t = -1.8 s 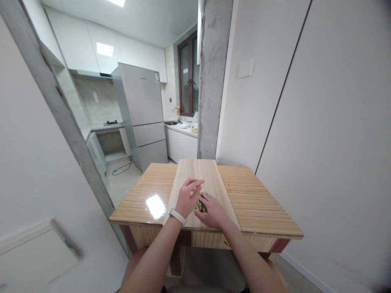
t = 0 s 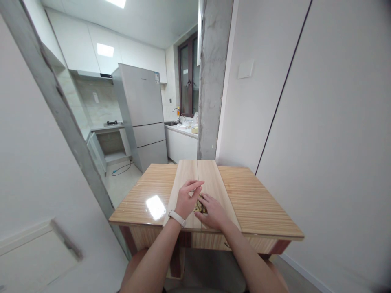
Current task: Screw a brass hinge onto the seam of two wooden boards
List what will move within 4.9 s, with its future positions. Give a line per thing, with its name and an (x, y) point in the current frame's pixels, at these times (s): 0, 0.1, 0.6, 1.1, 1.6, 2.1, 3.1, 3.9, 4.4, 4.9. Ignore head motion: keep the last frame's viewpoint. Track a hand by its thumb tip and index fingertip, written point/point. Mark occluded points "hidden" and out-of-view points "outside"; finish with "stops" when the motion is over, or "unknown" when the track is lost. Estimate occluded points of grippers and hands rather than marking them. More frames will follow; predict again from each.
right hand: (198, 214)/(197, 198) (198, 214)/(197, 198) (198, 214)/(197, 198) (197, 214)/(197, 198) (198, 214)/(197, 198) (197, 214)/(198, 198) (197, 214)/(198, 198) (197, 214)/(198, 197) (198, 214)/(197, 198) (205, 195)/(204, 190)

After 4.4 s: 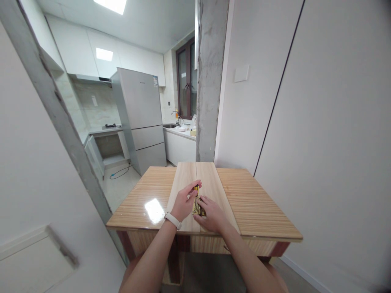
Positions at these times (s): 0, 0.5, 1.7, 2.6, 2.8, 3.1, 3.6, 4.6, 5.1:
yellow and black screwdriver: (197, 192) (197, 191) (198, 188) (198, 191) (198, 190) (198, 190) (214, 192) (227, 209) (227, 211)
small metal screw: hidden hidden hidden hidden hidden hidden hidden (200, 204) (196, 195)
left hand: (197, 191)/(200, 181) (200, 192)/(198, 187) (200, 196)/(197, 194) (195, 206)/(197, 207) (196, 206)/(197, 207) (196, 204)/(198, 206) (198, 203)/(197, 205) (198, 203)/(200, 206) (195, 195)/(196, 199)
right hand: (196, 217)/(196, 201) (203, 197)/(202, 192) (196, 188)/(199, 187) (195, 189)/(198, 189) (198, 190)/(197, 190) (200, 188)/(196, 188) (219, 191)/(215, 191) (233, 210)/(229, 207) (234, 211)/(230, 209)

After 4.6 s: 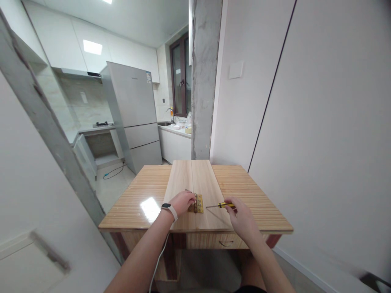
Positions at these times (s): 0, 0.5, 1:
small metal screw: (195, 201) (192, 193) (186, 192)
left hand: (193, 201)/(195, 204) (190, 193)/(191, 197) (185, 193)/(186, 194)

